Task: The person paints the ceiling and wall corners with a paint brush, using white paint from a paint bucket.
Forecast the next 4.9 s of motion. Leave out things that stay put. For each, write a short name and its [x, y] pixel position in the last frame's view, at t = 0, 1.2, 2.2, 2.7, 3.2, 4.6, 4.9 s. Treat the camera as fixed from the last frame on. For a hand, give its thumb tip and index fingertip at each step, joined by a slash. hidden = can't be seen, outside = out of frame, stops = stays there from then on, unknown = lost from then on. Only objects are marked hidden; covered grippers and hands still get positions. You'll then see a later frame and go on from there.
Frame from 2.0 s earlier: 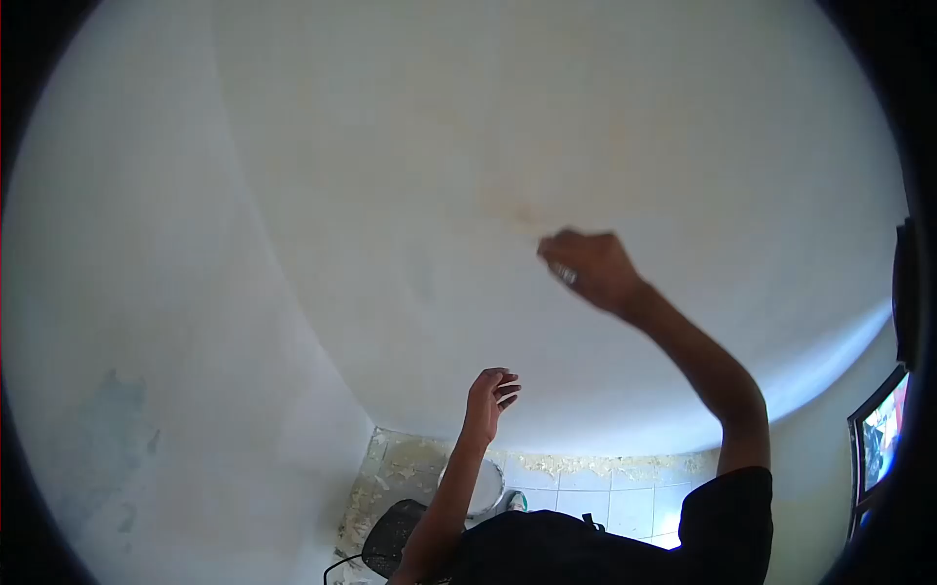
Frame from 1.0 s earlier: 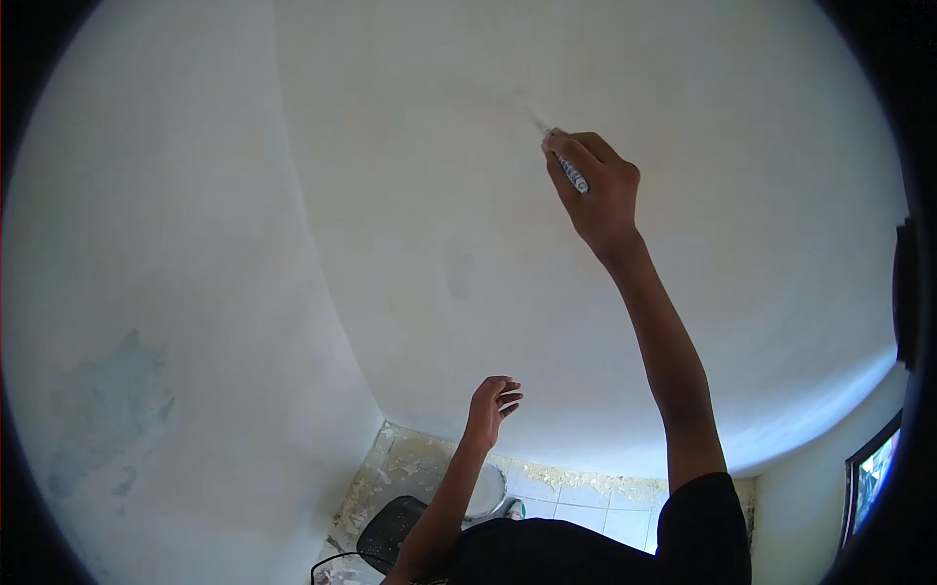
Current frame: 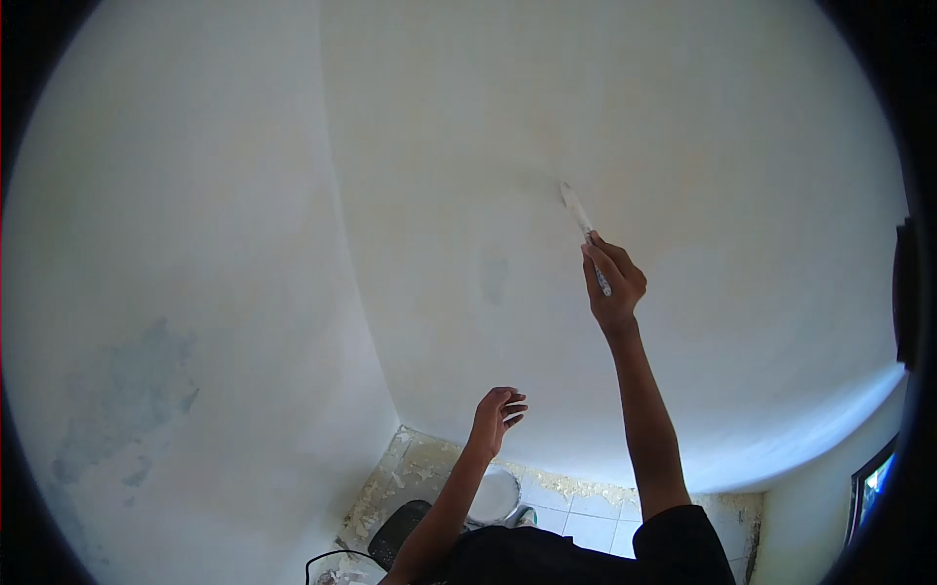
paint brush with blue patterned handle: [587, 230] [571, 211] [572, 215] [589, 221] [597, 192] [557, 150] [589, 103]
left hand: [508, 394]/[514, 392] [504, 380]/[509, 378] [496, 377]/[502, 374] [493, 376]/[499, 374] [489, 378]/[496, 375] [479, 381]/[484, 379] [478, 381]/[484, 379]
right hand: [584, 250]/[586, 243] [579, 227]/[582, 220] [579, 226]/[582, 221] [598, 233]/[601, 225] [608, 192]/[611, 188] [563, 185]/[554, 173] [603, 101]/[598, 92]

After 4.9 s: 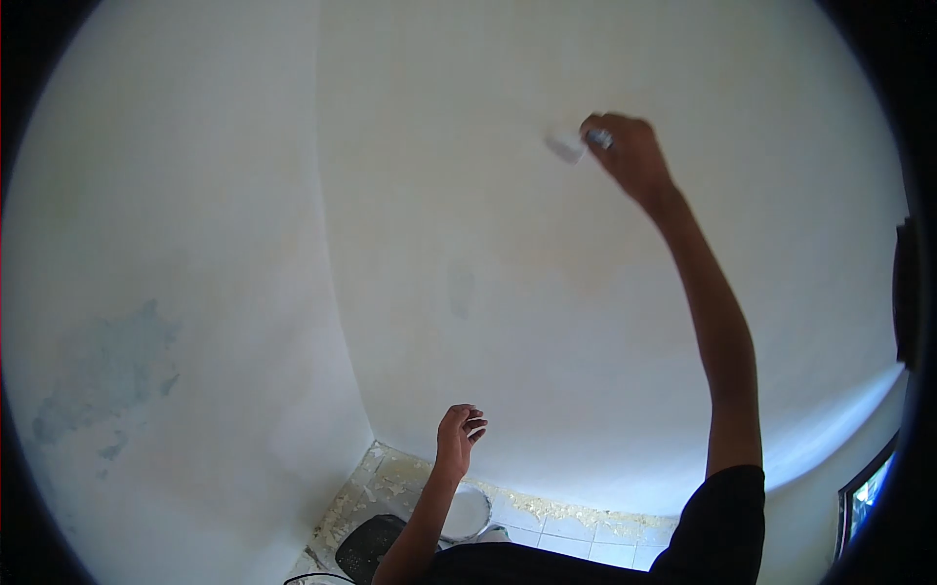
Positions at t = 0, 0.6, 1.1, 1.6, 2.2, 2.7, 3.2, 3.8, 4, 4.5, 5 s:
paint brush with blue patterned handle: [580, 142] [570, 283] [616, 223] [574, 272] [503, 304] [644, 99] [506, 189] [494, 244] [521, 222] [608, 179] [455, 383]
right hand: [592, 140]/[588, 131] [576, 312]/[572, 305] [613, 257]/[612, 247] [581, 287]/[580, 281] [511, 325]/[510, 317] [639, 120]/[636, 112] [511, 191]/[513, 184] [490, 269]/[487, 263] [533, 222]/[529, 218] [594, 211]/[592, 207] [465, 414]/[466, 412]

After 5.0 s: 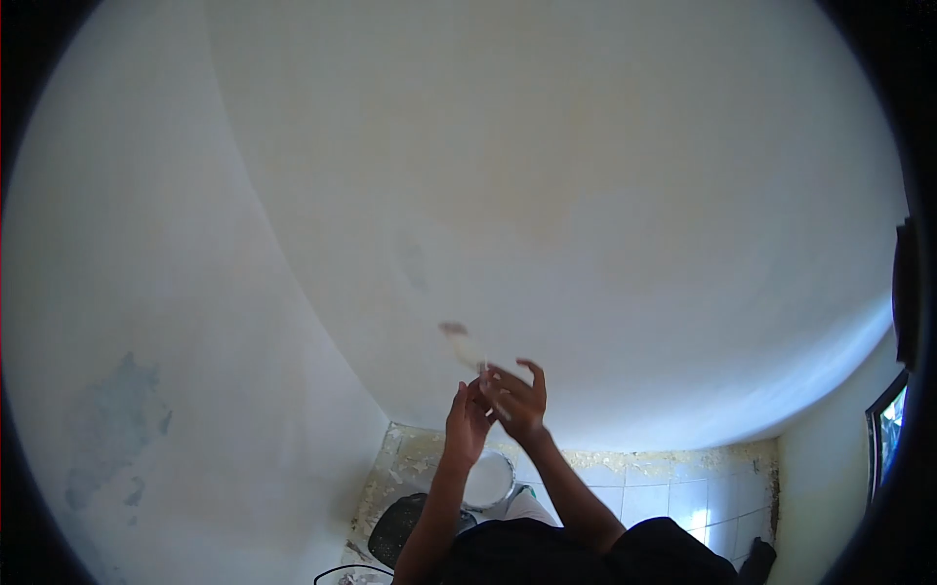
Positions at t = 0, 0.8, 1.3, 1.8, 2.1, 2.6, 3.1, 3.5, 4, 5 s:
paint brush with blue patterned handle: [473, 358] [332, 234] [404, 198] [585, 216] [575, 254] [573, 225] [629, 214] [692, 154] [607, 256] [648, 187]
left hand: [460, 385]/[488, 376] [321, 263]/[317, 255] [379, 253]/[396, 223] [563, 260]/[580, 233] [535, 273]/[554, 261] [561, 205]/[555, 187] [628, 193]/[626, 173] [684, 147]/[696, 144] [604, 289]/[604, 287] [643, 222]/[641, 228]
right hand: [487, 391]/[489, 389] [487, 369]/[483, 365] [524, 375]/[520, 370] [611, 359]/[607, 354] [608, 369]/[604, 364] [614, 384]/[610, 380] [614, 408]/[610, 406] [617, 395]/[612, 392] [614, 382]/[609, 381] [616, 382]/[612, 380]

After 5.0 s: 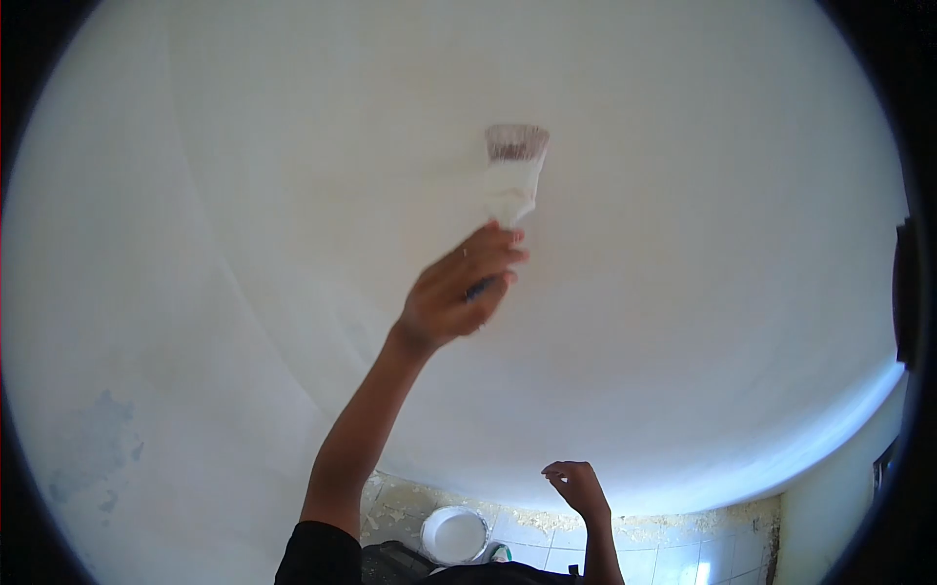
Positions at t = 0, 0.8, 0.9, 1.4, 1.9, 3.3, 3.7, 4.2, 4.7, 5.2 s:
paint brush with blue patterned handle: [507, 206] [534, 334] [531, 295] [512, 159] [529, 327] [502, 380] [442, 242] [351, 230] [447, 325] [501, 335]
left hand: [506, 274]/[493, 289] [526, 371]/[530, 364] [530, 334]/[532, 326] [521, 215]/[509, 222] [520, 379]/[527, 374] [500, 388]/[498, 381] [438, 234]/[431, 228] [353, 259]/[345, 259] [477, 382]/[471, 389] [508, 366]/[505, 357]
right hand: [550, 475]/[546, 472] [555, 476]/[549, 474] [555, 476]/[548, 474] [553, 480]/[549, 477] [553, 481]/[548, 480] [552, 482]/[547, 479] [546, 481]/[540, 478] [543, 485]/[539, 481] [537, 491]/[532, 488] [547, 485]/[541, 484]

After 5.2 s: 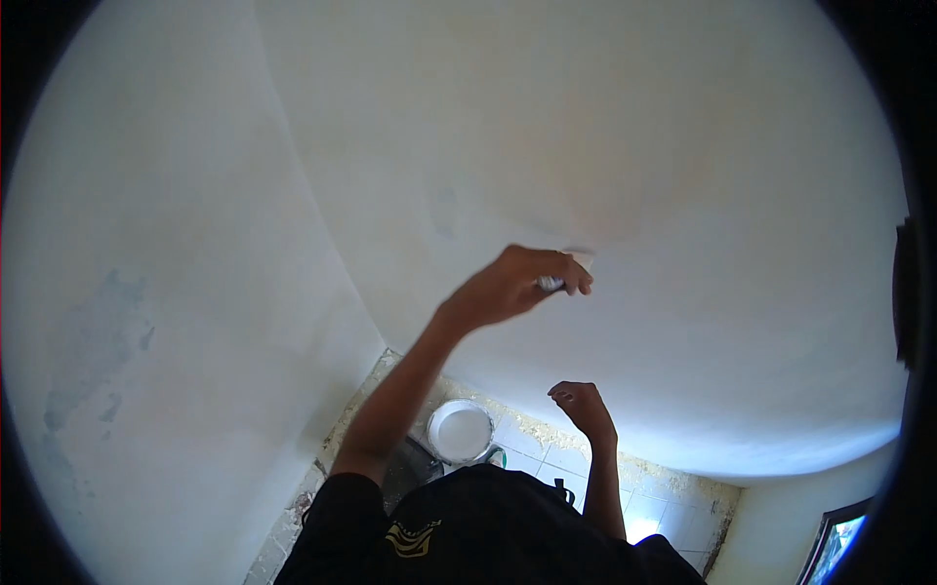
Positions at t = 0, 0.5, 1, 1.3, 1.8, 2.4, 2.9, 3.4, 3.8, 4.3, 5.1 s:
paint brush with blue patterned handle: [570, 271] [529, 167] [548, 197] [557, 265] [561, 205] [551, 242] [536, 296] [504, 156] [525, 212] [554, 341] [541, 327]
left hand: [568, 296]/[570, 290] [526, 191]/[530, 184] [545, 252]/[539, 254] [552, 316]/[551, 313] [550, 249]/[545, 252] [542, 299]/[530, 303] [512, 342]/[510, 339] [499, 195]/[489, 219] [515, 257]/[506, 274] [541, 395]/[540, 394] [541, 366]/[551, 360]
right hand: [559, 397]/[554, 394] [560, 393]/[555, 390] [557, 395]/[555, 393] [555, 396]/[554, 395] [555, 397]/[553, 395] [554, 397]/[552, 396] [555, 399]/[554, 396] [556, 399]/[553, 397] [556, 400]/[554, 398] [553, 404]/[551, 393] [545, 351]/[547, 340]

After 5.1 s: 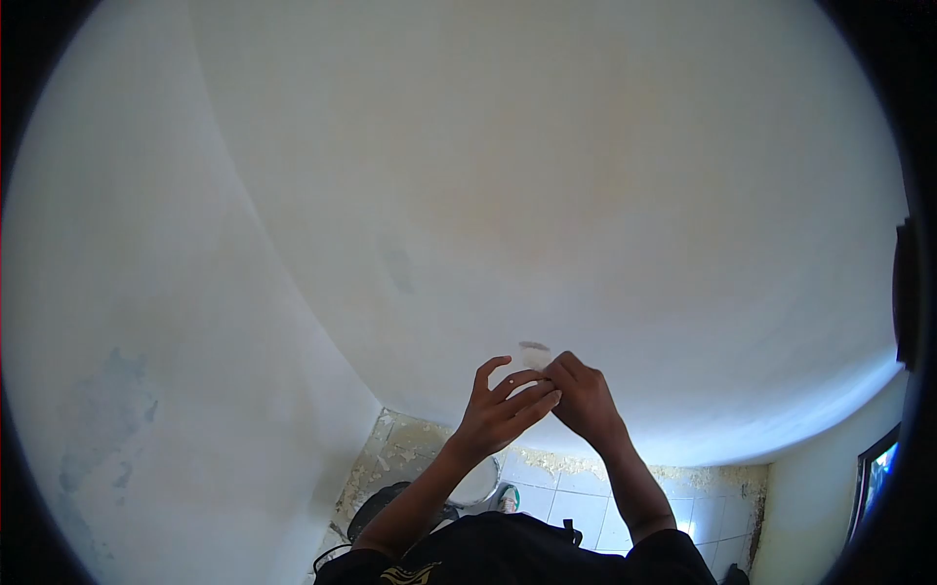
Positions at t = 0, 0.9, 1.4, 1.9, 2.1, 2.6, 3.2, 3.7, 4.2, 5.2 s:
paint brush with blue patterned handle: [539, 364] [507, 287] [483, 249] [461, 297] [439, 284] [448, 196] [438, 88] [474, 80] [470, 182] [337, 200]
left hand: [545, 404]/[556, 396] [409, 429]/[402, 423] [402, 446]/[398, 442] [371, 451]/[366, 446] [369, 451]/[364, 445] [385, 468]/[382, 463] unknown
right hand: [546, 387]/[547, 376] [509, 316]/[507, 318] [499, 273]/[490, 263] [453, 331]/[455, 323] [440, 296]/[448, 294] [453, 220]/[453, 211] [454, 83]/[494, 51] [478, 61]/[492, 71] [475, 187]/[483, 192] [345, 200]/[332, 198]

